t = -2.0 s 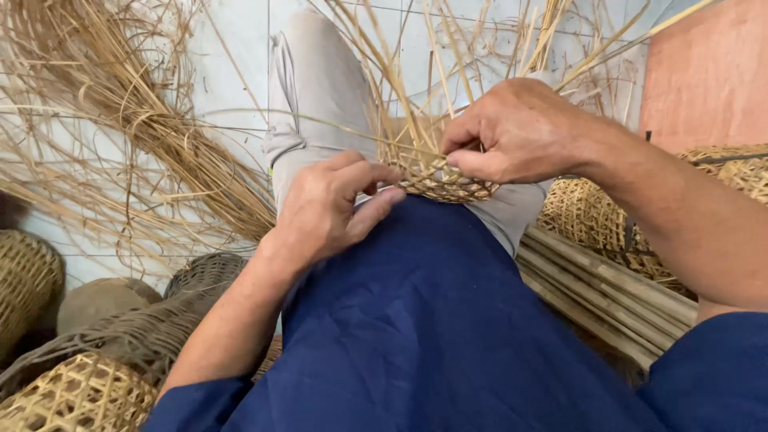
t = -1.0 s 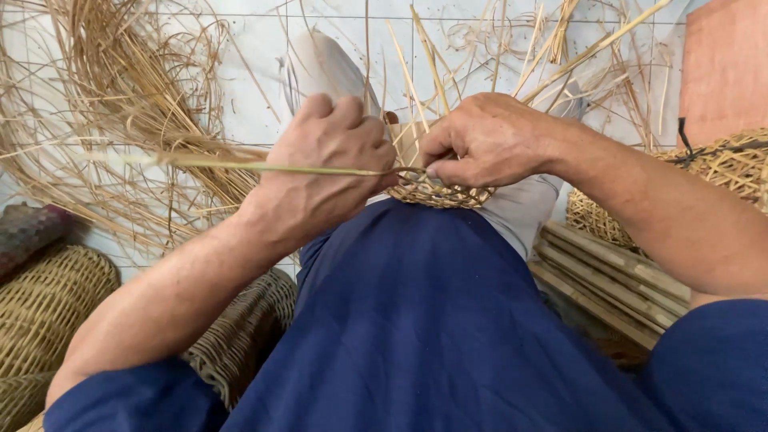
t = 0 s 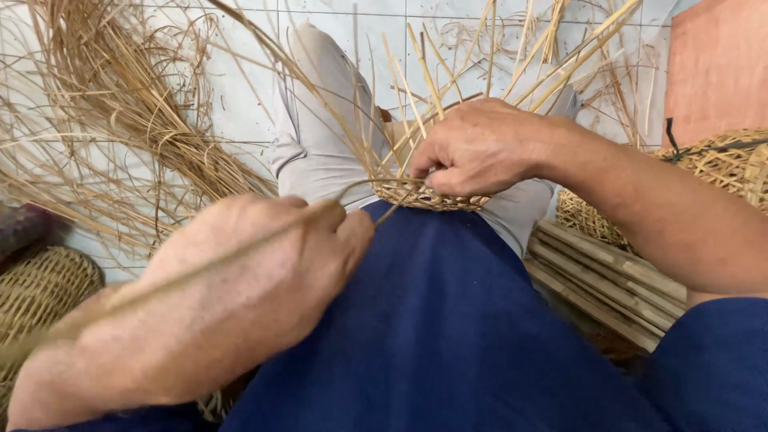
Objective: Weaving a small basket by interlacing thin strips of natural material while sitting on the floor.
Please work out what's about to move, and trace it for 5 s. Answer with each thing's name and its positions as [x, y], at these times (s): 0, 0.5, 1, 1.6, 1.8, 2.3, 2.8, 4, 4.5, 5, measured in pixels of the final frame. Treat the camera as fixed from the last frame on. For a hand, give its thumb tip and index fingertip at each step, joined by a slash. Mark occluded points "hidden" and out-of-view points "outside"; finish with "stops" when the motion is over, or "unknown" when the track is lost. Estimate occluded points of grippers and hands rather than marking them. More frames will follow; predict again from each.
small unfinished woven basket: [428, 186] [412, 185] [419, 156] [407, 173] [404, 174] [407, 176] [394, 176] [405, 181] stops
left hand: [327, 259]/[332, 265] [307, 81]/[291, 105] [389, 138]/[388, 102] [376, 177]/[367, 159] [373, 181]/[365, 162] [387, 181]/[373, 159] [337, 141]/[383, 134] [384, 141]/[386, 131] [376, 160]/[385, 159] [374, 173]/[370, 170]
right hand: [437, 175]/[415, 188] [406, 211]/[423, 204] [423, 125]/[447, 136] [402, 154]/[420, 170] [397, 159]/[415, 167] [404, 154]/[416, 168] [401, 169]/[428, 168] [395, 165]/[418, 174] [401, 169]/[429, 180] [400, 165]/[420, 176]

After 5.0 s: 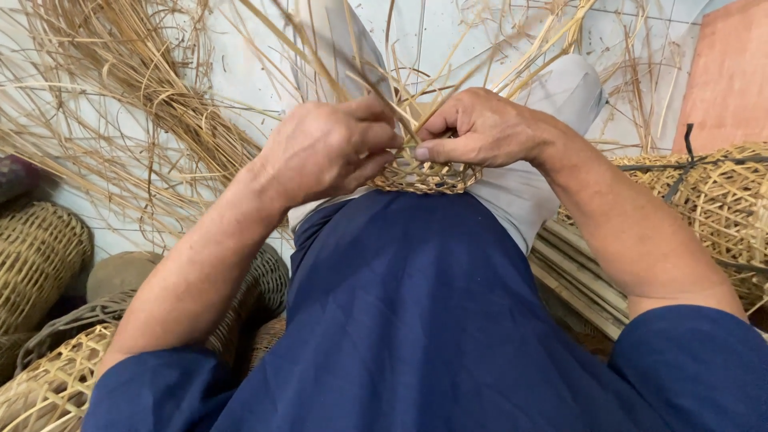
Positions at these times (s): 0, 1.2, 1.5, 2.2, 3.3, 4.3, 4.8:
small unfinished woven basket: [422, 170] [437, 169] [441, 169] [442, 166] [447, 167] [435, 168] [431, 169]
left hand: [392, 161]/[387, 157] [411, 167]/[420, 140] [418, 163]/[427, 138] [419, 161]/[428, 131] [422, 167]/[432, 135] [422, 163]/[429, 106] [401, 139]/[419, 117]
right hand: [418, 153]/[438, 166] [429, 144]/[442, 162] [439, 151]/[451, 167] [457, 99]/[456, 104] [522, 27]/[522, 13] [433, 140]/[432, 142] [443, 155]/[452, 165]

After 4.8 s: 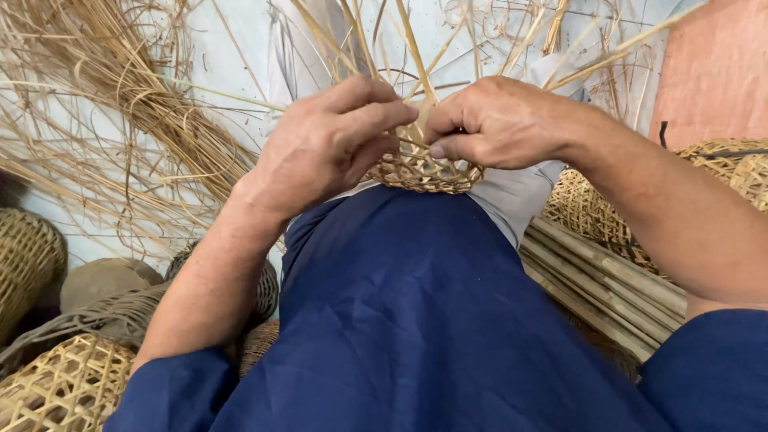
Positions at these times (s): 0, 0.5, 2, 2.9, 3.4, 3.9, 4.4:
small unfinished woven basket: [424, 166] [444, 168] [431, 176] [420, 170] [433, 153] [405, 157] [398, 158]
left hand: [395, 136]/[413, 113] [431, 180]/[404, 172] [407, 123]/[369, 120] [284, 172]/[283, 161] [398, 152]/[383, 81] [374, 152]/[370, 116] [376, 139]/[346, 144]
right hand: [434, 152]/[444, 162] [439, 144]/[442, 159] [425, 160]/[442, 172] [437, 152]/[460, 160] [444, 124]/[449, 138] [411, 131]/[412, 147] [409, 130]/[415, 142]

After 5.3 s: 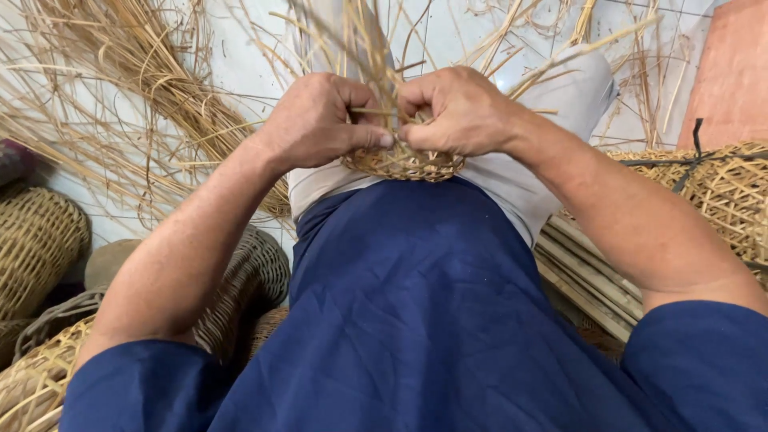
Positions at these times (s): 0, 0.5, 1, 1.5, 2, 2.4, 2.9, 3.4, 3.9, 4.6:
small unfinished woven basket: [406, 157] [408, 161] [407, 164] [412, 167] [408, 163] [410, 166] [404, 164] [401, 167] [398, 169] [400, 174]
left hand: [394, 143]/[373, 135] [385, 120]/[367, 131] [389, 143]/[366, 149] [378, 157]/[371, 161] [379, 118]/[383, 102] [384, 121]/[389, 96] [387, 119]/[388, 94] [395, 133]/[389, 128] [384, 142]/[387, 129] [384, 149]/[383, 154]
right hand: [409, 135]/[416, 136] [398, 149]/[398, 143] [393, 157]/[414, 156] [400, 160]/[429, 154] [397, 160]/[426, 158] [397, 163]/[422, 160] [398, 164]/[423, 163] [395, 167]/[436, 149] [393, 172]/[416, 174] [396, 171]/[432, 162]

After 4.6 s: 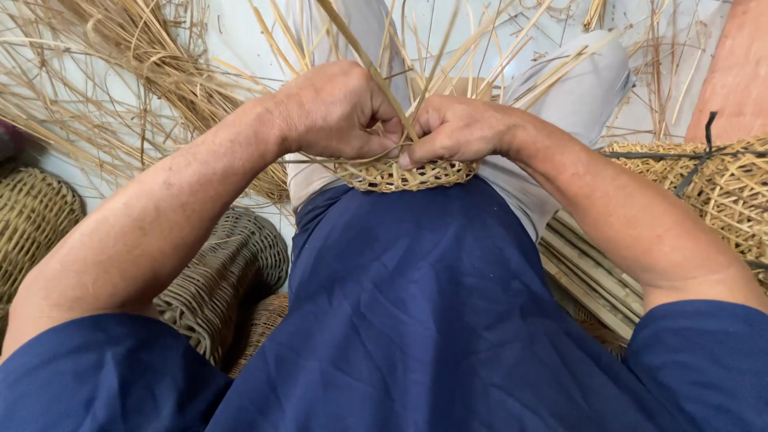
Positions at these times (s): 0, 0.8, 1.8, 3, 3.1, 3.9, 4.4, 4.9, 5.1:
small unfinished woven basket: [406, 168] [421, 169] [423, 162] [429, 164] [430, 165] [413, 166] [411, 173] stops
left hand: [389, 142]/[389, 147] [403, 158]/[383, 148] [399, 168]/[393, 137] [399, 168]/[391, 146] [403, 169]/[399, 143] [393, 173]/[403, 148] [400, 177]/[405, 160] [393, 158]/[392, 154] [383, 154]/[388, 157]
right hand: [401, 164]/[440, 156] [404, 161]/[438, 156] [411, 127]/[401, 108] [553, 0]/outside [461, 92]/[459, 82] [412, 146]/[429, 148] [423, 151]/[440, 156] [421, 143]/[409, 154] [427, 153]/[451, 154]

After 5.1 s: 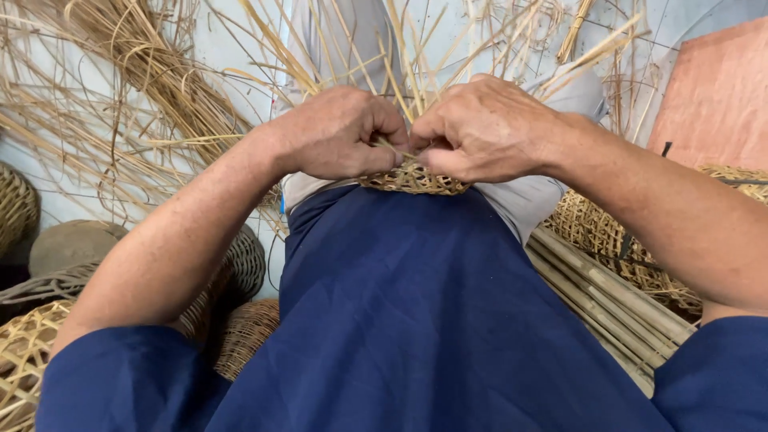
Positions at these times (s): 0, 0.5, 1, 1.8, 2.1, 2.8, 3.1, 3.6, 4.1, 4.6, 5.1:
small unfinished woven basket: [414, 173] [420, 180] [428, 183] [417, 181] [428, 186] [418, 182] [423, 180] [446, 134] [464, 117] [446, 162] [455, 177]
left hand: [391, 155]/[394, 158] [391, 164]/[386, 171] [395, 155]/[398, 141] [406, 137]/[402, 120] [379, 184]/[396, 153] [397, 167]/[372, 142] [365, 161]/[356, 144] unknown
right hand: [434, 157]/[457, 159] [413, 173]/[424, 185] [416, 177]/[436, 184] [407, 185]/[419, 194] [415, 181]/[396, 196] [408, 181]/[425, 191] [409, 177]/[432, 184] [466, 126]/[475, 141] [489, 94]/[491, 110] [472, 140]/[469, 147] [485, 154]/[482, 160]

